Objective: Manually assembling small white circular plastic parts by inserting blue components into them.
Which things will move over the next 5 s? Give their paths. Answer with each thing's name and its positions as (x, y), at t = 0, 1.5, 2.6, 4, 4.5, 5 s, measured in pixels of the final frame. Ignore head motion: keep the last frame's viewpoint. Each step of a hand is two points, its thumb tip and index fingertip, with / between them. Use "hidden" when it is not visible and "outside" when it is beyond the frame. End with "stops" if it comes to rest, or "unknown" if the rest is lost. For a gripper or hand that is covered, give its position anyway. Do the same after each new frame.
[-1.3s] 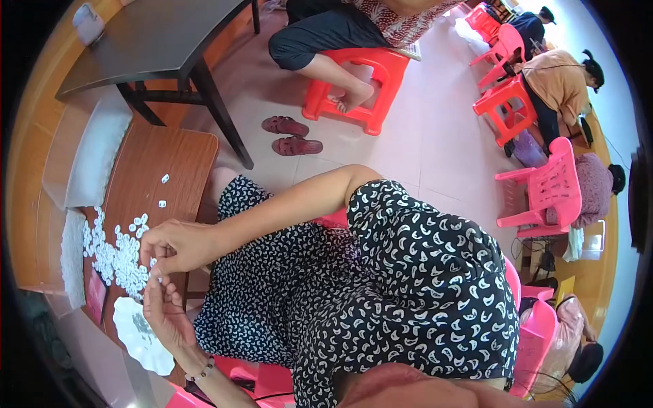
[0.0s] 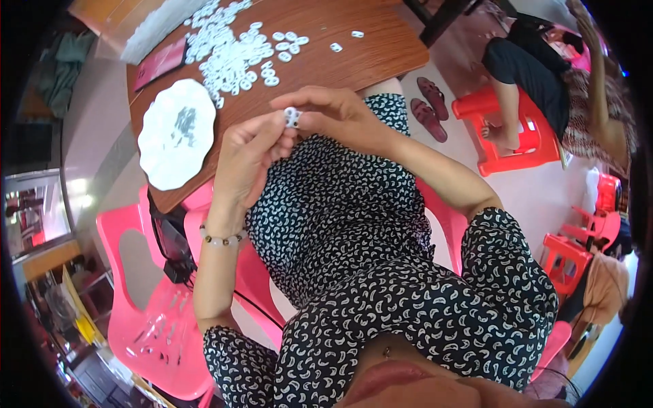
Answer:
small white plastic assembly: (292, 117) (293, 121) (303, 125) (307, 127) (299, 122) (286, 127)
left hand: (277, 117)/(294, 120) (277, 120)/(294, 127) (288, 125)/(300, 132) (293, 129)/(302, 144) (283, 121)/(299, 134) (271, 124)/(290, 137)
right hand: (300, 121)/(276, 107) (303, 125)/(277, 112) (306, 133)/(279, 120) (310, 138)/(282, 131) (304, 128)/(276, 121) (314, 99)/(291, 97)

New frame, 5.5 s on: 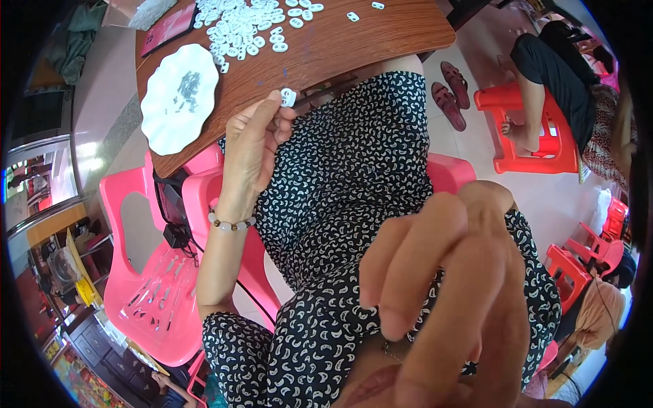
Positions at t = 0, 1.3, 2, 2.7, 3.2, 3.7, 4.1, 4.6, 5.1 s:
small white plastic assembly: (288, 98) (300, 85) hidden hidden hidden hidden hidden hidden hidden
left hand: (273, 94)/(288, 103) (284, 81)/(299, 97) (276, 66)/(283, 83) (277, 69)/(285, 88) (279, 70)/(285, 88) (280, 69)/(285, 86) (276, 68)/(280, 81) (201, 85)/(202, 82) (170, 109)/(166, 111)
right hand: (554, 316)/(529, 320) (309, 102)/(302, 63) outside (293, 31)/(284, 26) (284, 33)/(283, 29) (281, 31)/(284, 23) (298, 31)/(303, 23) (324, 45)/(324, 36) (315, 58)/(314, 47)

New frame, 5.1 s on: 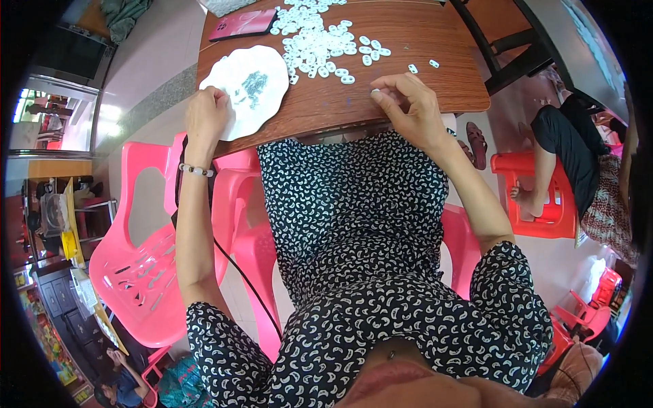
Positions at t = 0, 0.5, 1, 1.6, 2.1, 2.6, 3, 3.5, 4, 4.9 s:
small white plastic housing: (375, 92) hidden hidden hidden hidden (341, 118) (355, 117) stops
left hand: (225, 98)/(220, 99) (332, 117)/(332, 115) (343, 122)/(342, 118) (338, 118)/(344, 123) (336, 114)/(342, 119) (327, 117)/(335, 120) (339, 119)/(344, 121) (344, 119)/(350, 123) (345, 122)/(349, 125) (335, 117)/(345, 124)
right hand: (378, 95)/(380, 86) (360, 123)/(356, 113) (356, 133)/(354, 126) (358, 127)/(359, 118) (354, 122)/(361, 117) (355, 121)/(357, 117) stops

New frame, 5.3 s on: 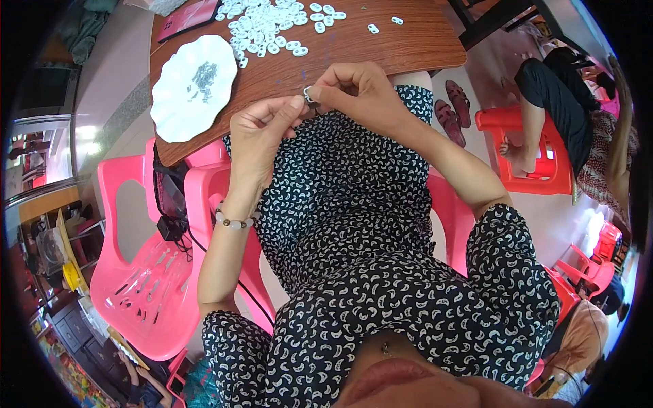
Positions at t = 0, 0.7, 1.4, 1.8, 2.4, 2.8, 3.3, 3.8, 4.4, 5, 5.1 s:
small white plastic housing: (308, 95) (317, 80) (337, 57) (323, 74) (301, 91) (316, 87) (316, 88) (311, 94) (314, 112) stops
white oval two-hole plastic cap: (300, 51) (300, 51) (294, 56) (301, 80) (305, 86) (307, 91) (297, 93) (302, 96) (306, 107) stops
left hand: (297, 101)/(303, 102) (296, 89)/(301, 90) (289, 58)/(295, 60) (289, 83)/(301, 79) (294, 93)/(300, 84) (297, 97)/(309, 92) (287, 99)/(299, 94) (296, 103)/(303, 95) (290, 111)/(305, 112) stops
right hand: (314, 93)/(317, 97) (323, 80)/(326, 86) (342, 57)/(342, 63) (328, 74)/(331, 79) (311, 91)/(308, 104) (322, 87)/(328, 97) (319, 88)/(329, 94) (314, 96)/(325, 100) (315, 126)/(290, 104) (312, 129)/(291, 105) (309, 128)/(285, 102)

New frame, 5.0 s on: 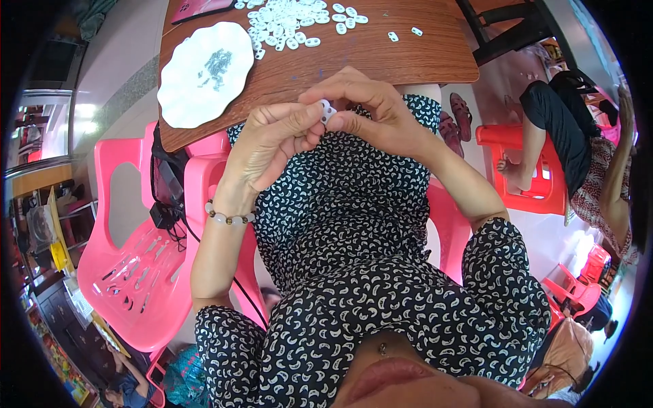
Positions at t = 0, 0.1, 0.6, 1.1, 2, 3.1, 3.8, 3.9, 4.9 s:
small white plastic housing: (329, 113) (329, 113) (329, 115) (334, 109) (323, 110) (307, 92) hidden hidden hidden
white oval two-hole plastic cap: (324, 106) (325, 107) (326, 112) (333, 108) (323, 106) (307, 91) hidden hidden hidden
left hand: (307, 111)/(322, 111) (308, 111)/(323, 111) (309, 116)/(323, 113) (315, 113)/(331, 110) (306, 103)/(320, 113) (287, 91)/(307, 101) (269, 118)/(285, 122) (272, 117)/(288, 121) (297, 121)/(310, 121)
right hand: (329, 129)/(309, 102) (327, 127)/(304, 99) (324, 128)/(302, 107) (328, 123)/(313, 104) (325, 121)/(303, 98) (313, 97)/(300, 84) outside outside (315, 18)/(316, 14)

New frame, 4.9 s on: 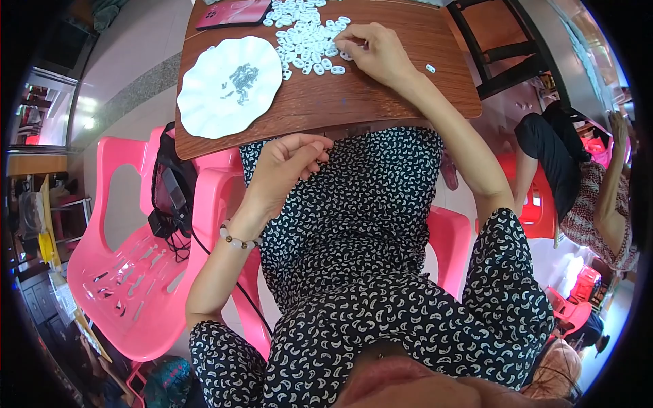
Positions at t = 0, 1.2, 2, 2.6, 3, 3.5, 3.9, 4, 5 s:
small white plastic housing: hidden (339, 122) (359, 109) (348, 120) hidden hidden hidden hidden (350, 131)
left hand: (319, 144)/(329, 145) (338, 131)/(347, 132) (214, 96)/(214, 88) (232, 93)/(229, 95) (330, 129)/(334, 143) (343, 132)/(349, 146) (342, 132)/(346, 139) (341, 130)/(346, 136) (335, 131)/(336, 135)
right hand: (341, 46)/(341, 42) (346, 128)/(341, 121) (362, 112)/(358, 113) (353, 120)/(348, 118) (344, 137)/(338, 126) (353, 138)/(351, 132) (354, 135)/(350, 129) (355, 134)/(351, 122) (357, 129)/(353, 132)

